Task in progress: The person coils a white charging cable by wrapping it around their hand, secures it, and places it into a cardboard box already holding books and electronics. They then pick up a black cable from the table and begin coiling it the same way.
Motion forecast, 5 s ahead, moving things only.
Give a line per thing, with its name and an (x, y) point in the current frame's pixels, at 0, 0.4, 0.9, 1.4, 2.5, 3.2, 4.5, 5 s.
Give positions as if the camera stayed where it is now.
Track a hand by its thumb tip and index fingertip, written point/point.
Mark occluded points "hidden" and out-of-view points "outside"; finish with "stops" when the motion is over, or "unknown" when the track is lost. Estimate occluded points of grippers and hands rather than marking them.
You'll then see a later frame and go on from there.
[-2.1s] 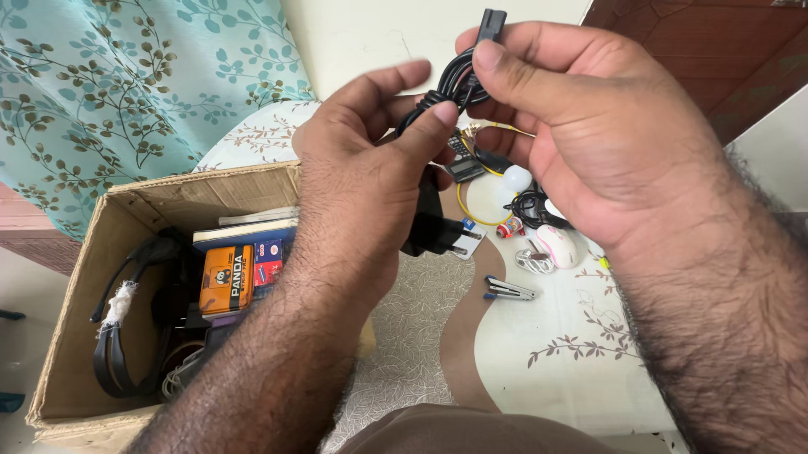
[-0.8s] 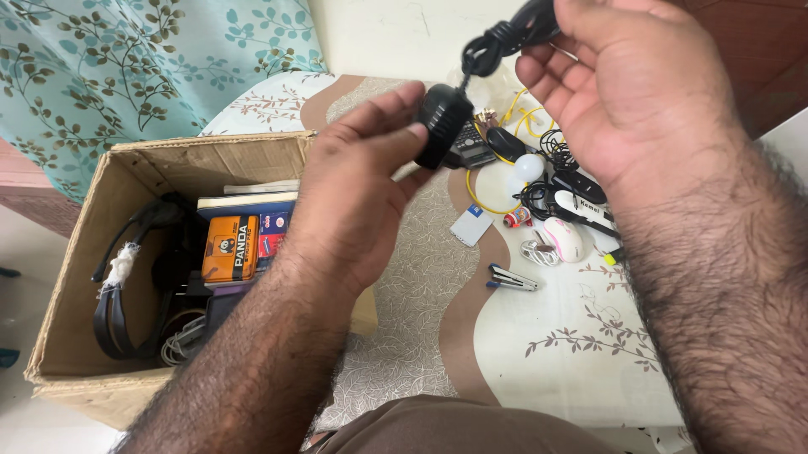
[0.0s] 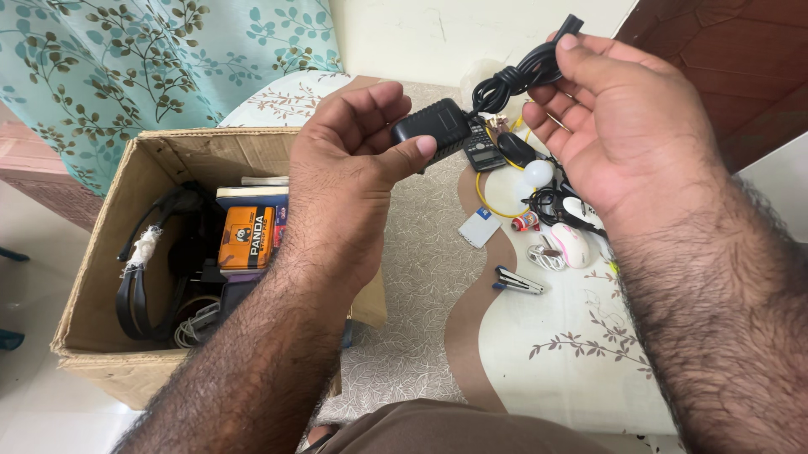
black power adapter with bundled cord: (461, 116) (461, 144) (456, 133) (416, 150) (220, 207) (236, 228) (243, 235) (186, 254)
black headphones with white wrapped band: (146, 252) (146, 252) (146, 252) (146, 252) (146, 252) (146, 252) (146, 252) (145, 234)
left hand: (420, 144)/(400, 94) (402, 139)/(381, 121) (374, 113)/(399, 149) (359, 162)/(383, 168) (209, 234)/(206, 218) (234, 246)/(224, 220) (59, 257)/(42, 232) (153, 249)/(78, 215)
right hand: (571, 42)/(560, 42) (567, 104)/(556, 99) (570, 78)/(555, 97) (507, 84)/(499, 95) (276, 197)/(274, 176) (241, 225)/(256, 224) (225, 229)/(233, 215) (146, 287)/(194, 248)

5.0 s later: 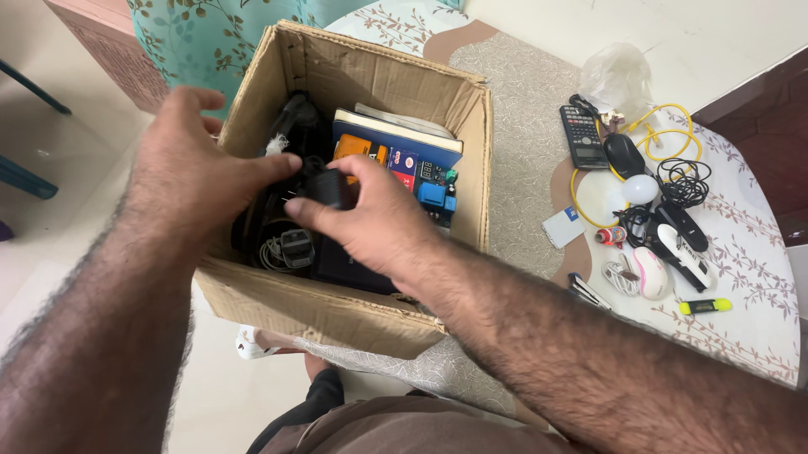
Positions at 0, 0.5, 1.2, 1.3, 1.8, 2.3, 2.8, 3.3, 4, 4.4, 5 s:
black power adapter with bundled cord: (324, 187) (284, 216) (282, 223) stops
small blue and silver stapler: (588, 293) (588, 293) (588, 293) (588, 293) (588, 293) (596, 292) (604, 292) (612, 292) (587, 286) (597, 282) (692, 200)
black headphones with white wrapped band: (278, 149) (253, 156) (259, 159) (261, 159) (314, 167) (329, 195) stops
left hand: (287, 169)/(213, 106) (258, 178)/(232, 131) (260, 181)/(205, 102) (263, 182)/(200, 97) (317, 177)/(248, 78) (576, 197)/(552, 137) (745, 242)/(698, 230) (715, 239)/(691, 249) (679, 237)/(657, 246) (683, 235)/(662, 248) (777, 241)/(757, 205)
right hand: (288, 212)/(324, 180) (307, 247)/(307, 230) (305, 250)/(306, 240) (309, 237)/(311, 223) (510, 184)/(495, 177) (688, 237)/(661, 235) (731, 288)/(706, 284) (652, 306)/(648, 298) (610, 303)/(615, 287) (618, 299)/(623, 285) (768, 252)/(743, 225)

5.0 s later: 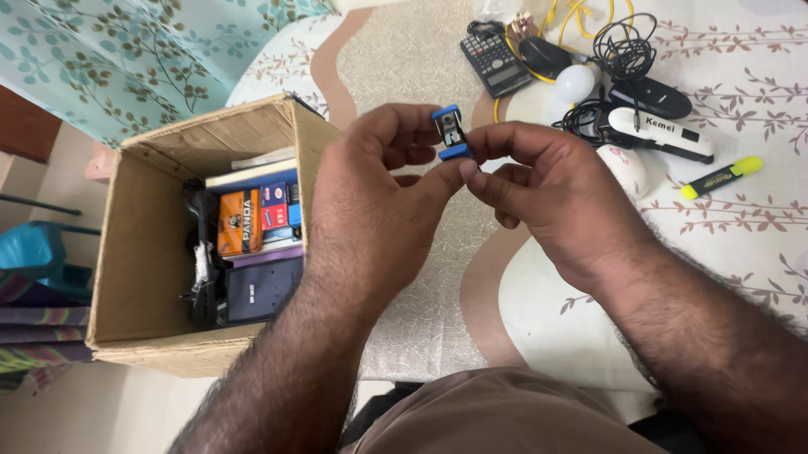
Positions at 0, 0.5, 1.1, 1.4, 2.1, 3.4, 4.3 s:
small blue and silver stapler: (451, 132) (399, 85) (276, 91) (247, 85) (178, 90) (215, 168) (258, 187)
left hand: (455, 167)/(434, 133) (381, 143)/(340, 100) (207, 186)/(103, 155) (198, 194)/(63, 97) (71, 114)/(73, 37) (161, 176)/(194, 145) (220, 194)/(225, 165)
right hand: (468, 178)/(458, 151) (397, 153)/(382, 110) (288, 157)/(264, 125) (268, 169)/(240, 111) (188, 173)/(174, 105) (219, 217)/(211, 173) (272, 230)/(256, 178)

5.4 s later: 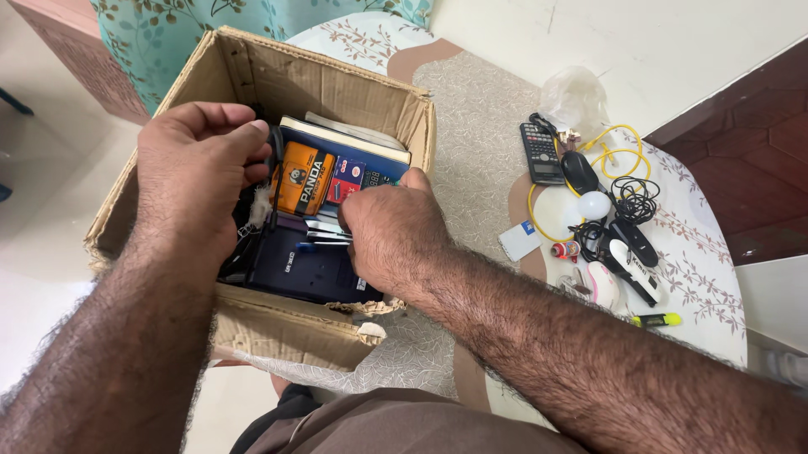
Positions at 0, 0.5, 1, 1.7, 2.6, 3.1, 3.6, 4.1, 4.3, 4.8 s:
small blue and silver stapler: (328, 228) (326, 254) (331, 287) (324, 287) (323, 277) stops
left hand: (262, 126)/(253, 121) (265, 129)/(262, 127) (260, 133)/(263, 125) (283, 129)/(284, 125) (408, 151)/(410, 149) (519, 179)/(518, 182) (628, 229)/(624, 236) (662, 259)/(645, 259) (657, 263)/(639, 254) (638, 233)/(618, 232)
right hand: (369, 246)/(371, 247) (352, 287)/(369, 265) (354, 300)/(354, 282) (348, 298)/(314, 270) (400, 239)/(393, 232) (520, 236)/(511, 229) (628, 267)/(620, 261) (663, 288)/(651, 285) (614, 304)/(608, 300) (557, 299)/(573, 295)

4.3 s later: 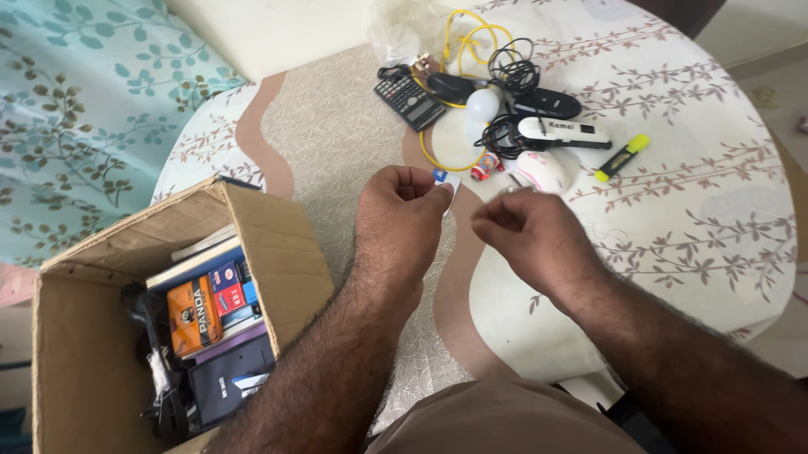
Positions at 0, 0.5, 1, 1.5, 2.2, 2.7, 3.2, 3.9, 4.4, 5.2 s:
white charging cable: hidden (503, 194) (507, 193) (507, 202) (492, 207) (475, 172) (396, 174) (343, 178) (333, 184) (368, 197)
left hand: (449, 187)/(436, 187) (416, 173)/(412, 178) (422, 171)/(420, 178) (415, 189)/(413, 195) (407, 216)/(408, 218) (405, 219)/(405, 214) (353, 213)/(357, 200) (301, 220)/(314, 234) (286, 226)/(283, 195) (346, 233)/(343, 200)
right hand: (480, 230)/(482, 224) (487, 229)/(503, 210) (488, 233)/(500, 207) (501, 253)/(501, 228) (498, 217)/(510, 217) (487, 182)/(488, 175) (409, 198)/(398, 175) (359, 259)/(369, 245) (391, 217)/(397, 225) (402, 212)/(411, 198)

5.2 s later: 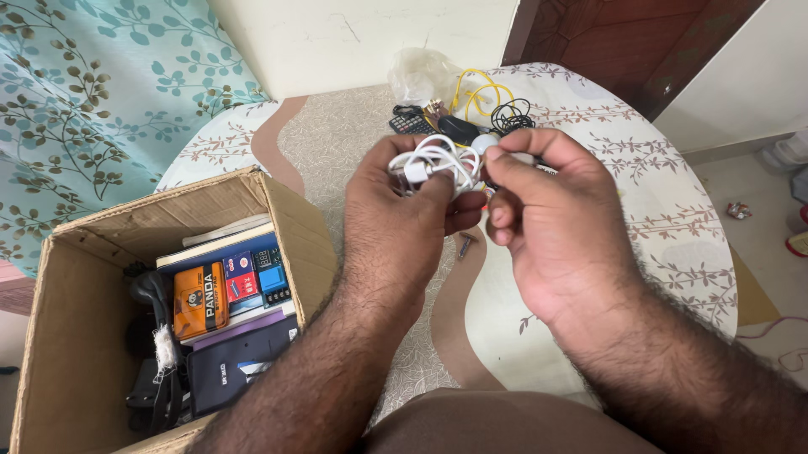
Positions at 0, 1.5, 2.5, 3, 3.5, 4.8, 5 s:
white charging cable: (436, 165) (421, 172) (473, 172) (451, 175) (460, 170) (491, 181) (486, 181)
left hand: (445, 169)/(440, 148) (427, 180)/(428, 160) (456, 167)/(462, 160) (418, 157)/(418, 159) (350, 149)/(372, 169) (394, 158)/(377, 163) (412, 159)/(379, 157)
right hand: (495, 154)/(501, 146) (476, 164)/(459, 182) (480, 176)/(487, 165) (483, 172)/(482, 155) (522, 153)/(514, 149) (541, 166)/(550, 126) (535, 161)/(531, 118)

